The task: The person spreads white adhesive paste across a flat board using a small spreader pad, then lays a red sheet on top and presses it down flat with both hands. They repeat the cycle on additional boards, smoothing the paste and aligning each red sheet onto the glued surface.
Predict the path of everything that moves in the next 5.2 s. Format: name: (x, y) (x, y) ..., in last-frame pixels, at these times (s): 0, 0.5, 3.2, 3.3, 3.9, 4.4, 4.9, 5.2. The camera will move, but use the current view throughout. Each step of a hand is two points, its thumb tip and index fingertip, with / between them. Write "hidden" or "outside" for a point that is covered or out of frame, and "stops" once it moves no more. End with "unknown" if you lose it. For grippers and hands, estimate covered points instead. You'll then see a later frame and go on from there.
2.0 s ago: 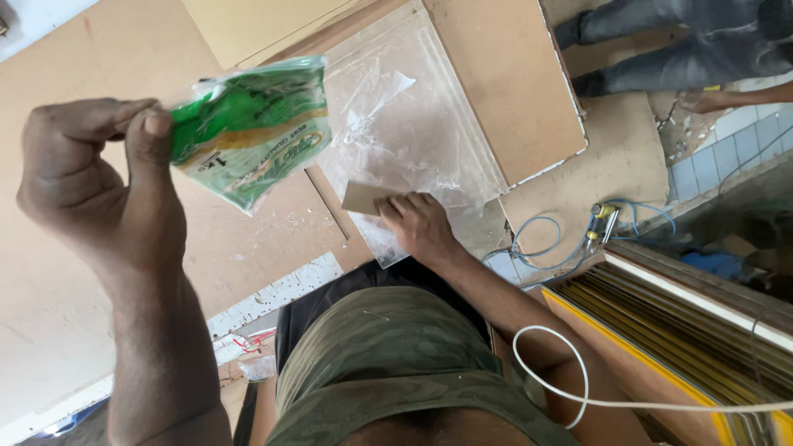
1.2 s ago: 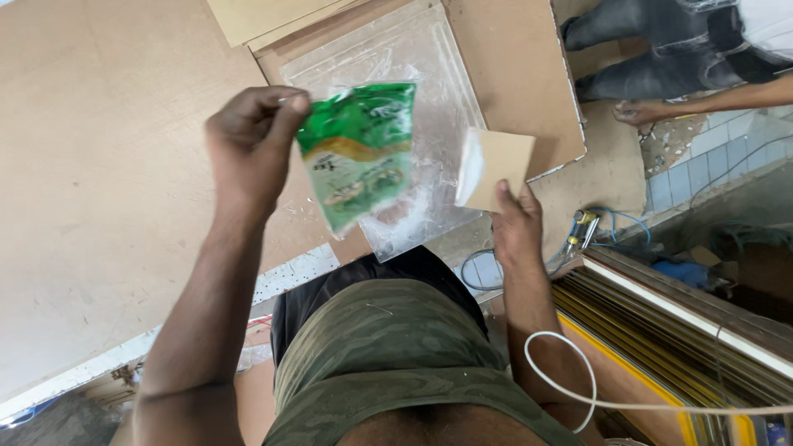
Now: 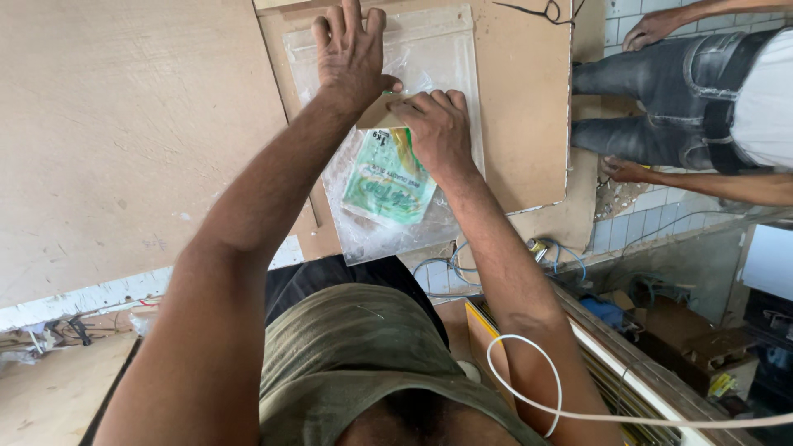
small tan spreader card: (384, 113) (387, 161) (358, 202) (364, 201) (449, 209) (446, 209) (435, 224) (433, 219)
left hand: (396, 87)/(369, 16) (402, 86)/(373, 0) (404, 83)/(371, 2) (404, 81)/(373, 12) (409, 106)/(405, 85) (404, 114)/(404, 93) (433, 103)/(448, 78) (490, 82)/(499, 51)
right hand: (407, 118)/(394, 107) (415, 160)/(400, 155) (387, 200)/(368, 194) (396, 200)/(382, 192) (451, 224)/(453, 211) (454, 228)/(455, 215) (451, 237)/(448, 218) (450, 235)/(446, 216)

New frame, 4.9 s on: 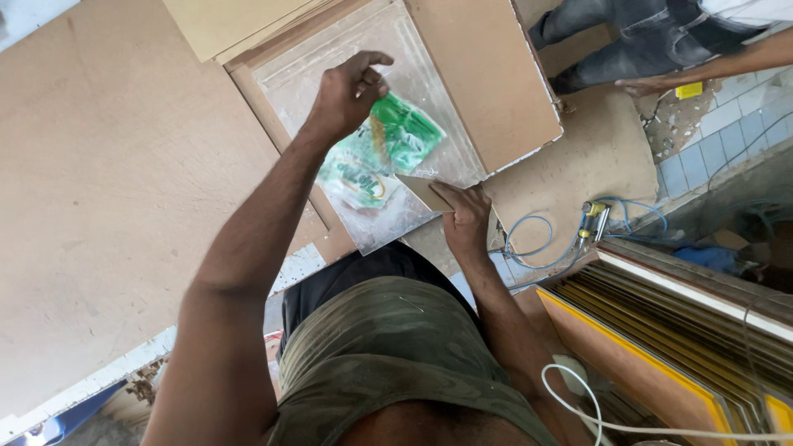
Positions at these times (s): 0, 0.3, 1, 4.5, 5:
small tan spreader card: (425, 193) (422, 190) (387, 163) (370, 231) (400, 232)
left hand: (383, 86)/(385, 60) (422, 48)/(420, 20) (397, 125)/(389, 133) unknown
right hand: (446, 202)/(435, 184) (443, 200)/(432, 182) (408, 169)/(396, 158) (376, 241)/(377, 221) (405, 252)/(403, 237)

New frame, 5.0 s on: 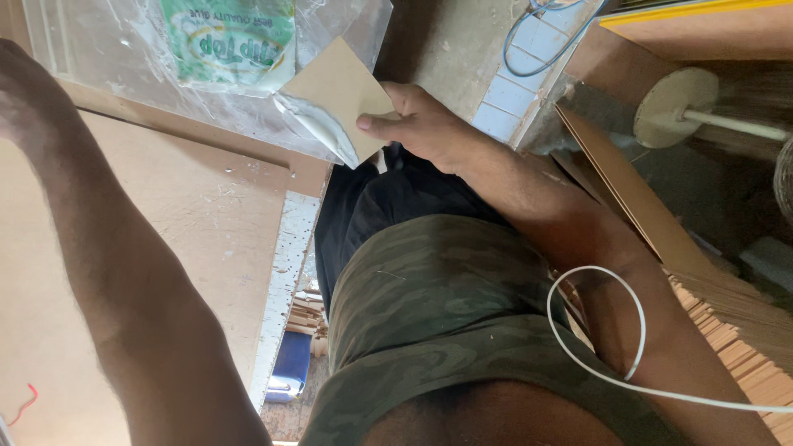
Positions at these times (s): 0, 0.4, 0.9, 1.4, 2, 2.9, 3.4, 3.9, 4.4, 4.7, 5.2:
small tan spreader card: (338, 102) (384, 106) (342, 260) (230, 355) (260, 401) (286, 325) (292, 395) (257, 397) (276, 387) (309, 297) (264, 224)
rectangular tan board: hidden hidden (125, 400) (198, 364) (197, 367) (145, 371) (156, 369) (156, 369) (156, 369) (191, 350) (186, 329)
right hand: (360, 122)/(349, 104) (398, 127)/(383, 100) (351, 282)/(344, 254) (269, 354)/(247, 358) (281, 399)/(270, 396) (300, 336)/(298, 319) (308, 388)/(288, 393) (272, 393)/(274, 392) (296, 387)/(293, 380) (322, 309)/(321, 288) (287, 231)/(285, 214)

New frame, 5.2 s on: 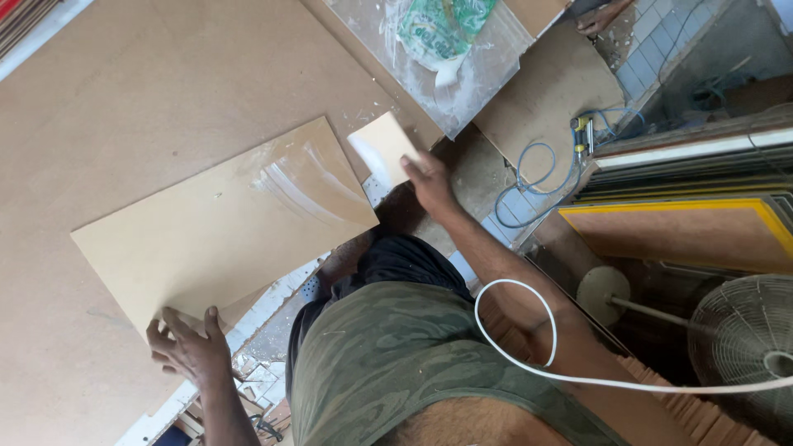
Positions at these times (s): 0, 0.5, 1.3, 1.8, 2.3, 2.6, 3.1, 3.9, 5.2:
small tan spreader card: (385, 150) (438, 99) (347, 272) (272, 305) (241, 346) (339, 154) (269, 248) (322, 263) (220, 377)
rectangular tan board: (229, 225) (264, 233) stops
left hand: (213, 311)/(161, 308) (253, 324)/(196, 335) (211, 318)/(162, 287) (210, 302)/(160, 268) (212, 298)/(162, 266) (201, 296)/(163, 266) (200, 296)/(161, 267) (186, 294)/(154, 258) (187, 292)/(151, 258)
right hand: (405, 158)/(401, 154) (455, 117)/(447, 99) (374, 269)/(357, 262) (300, 316)/(289, 308) (271, 344)/(263, 337) (340, 176)/(339, 172) (281, 280)/(279, 279) (345, 274)/(327, 266) (249, 371)/(243, 363)

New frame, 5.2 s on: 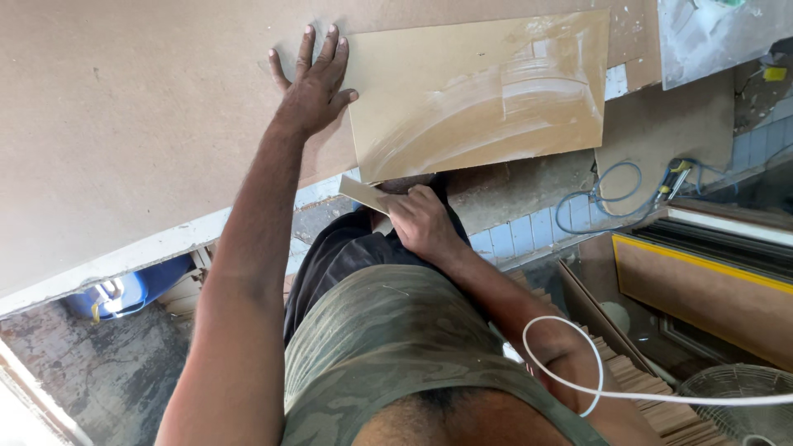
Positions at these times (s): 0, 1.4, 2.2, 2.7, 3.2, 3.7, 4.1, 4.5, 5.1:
small tan spreader card: (367, 195) (522, 137) (465, 164) (421, 135) (519, 167) (555, 95) (502, 157) (500, 117) (439, 172)
rectangular tan board: (477, 94) (366, 30) (387, 60) (387, 60) (415, 78) (439, 81) stops
left hand: (358, 99)/(344, 41) (401, 128)/(337, 70) (379, 144)/(329, 76) (378, 144)/(327, 75) (404, 175)/(387, 129) (362, 183)/(320, 133) (360, 188)/(325, 144) (364, 186)/(328, 146) (365, 181)/(327, 145)
right hand: (397, 204)/(395, 194) (535, 157)/(527, 146) (482, 187)/(477, 171) (436, 174)/(430, 166) (530, 183)/(525, 175) (579, 115)/(575, 108) (545, 165)/(537, 154) (535, 138)/(533, 136) (478, 163)/(470, 158)

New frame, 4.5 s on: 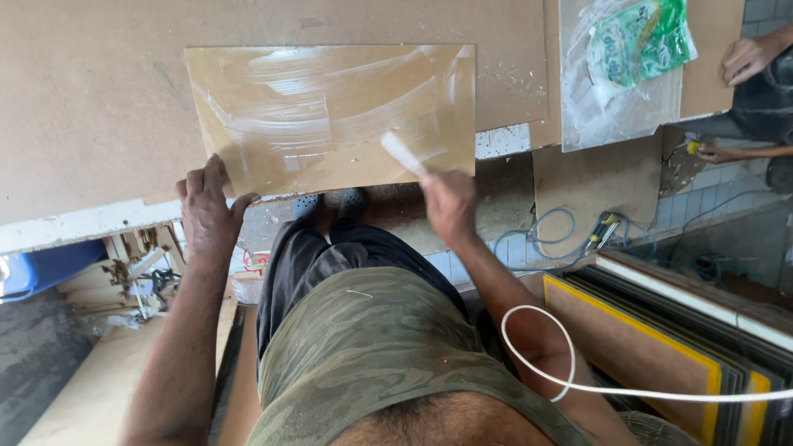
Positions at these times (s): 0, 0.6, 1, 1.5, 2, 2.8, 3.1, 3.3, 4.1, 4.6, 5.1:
small tan spreader card: (405, 155) (339, 198) (328, 170) (468, 129) (501, 109) (492, 111) stops
red sheet: hidden hidden hidden hidden hidden outside outside outside (31, 363) (204, 288) (257, 147)
left hand: (256, 202)/(217, 158) (256, 198)/(214, 157) (257, 198)/(212, 157) (252, 198)/(217, 157) (119, 189)/(94, 196) outside outside outside outside (73, 298)/(68, 293) (83, 117)/(81, 109)
right hand: (423, 181)/(422, 179) (364, 197)/(357, 190) (342, 196)/(341, 194) (482, 141)/(477, 136) (499, 123)/(495, 120) (391, 167)/(394, 173) (370, 174)/(376, 182) (364, 159)/(372, 166) (141, 296)/(124, 287) (348, 216)/(346, 210) (401, 75)/(402, 76)

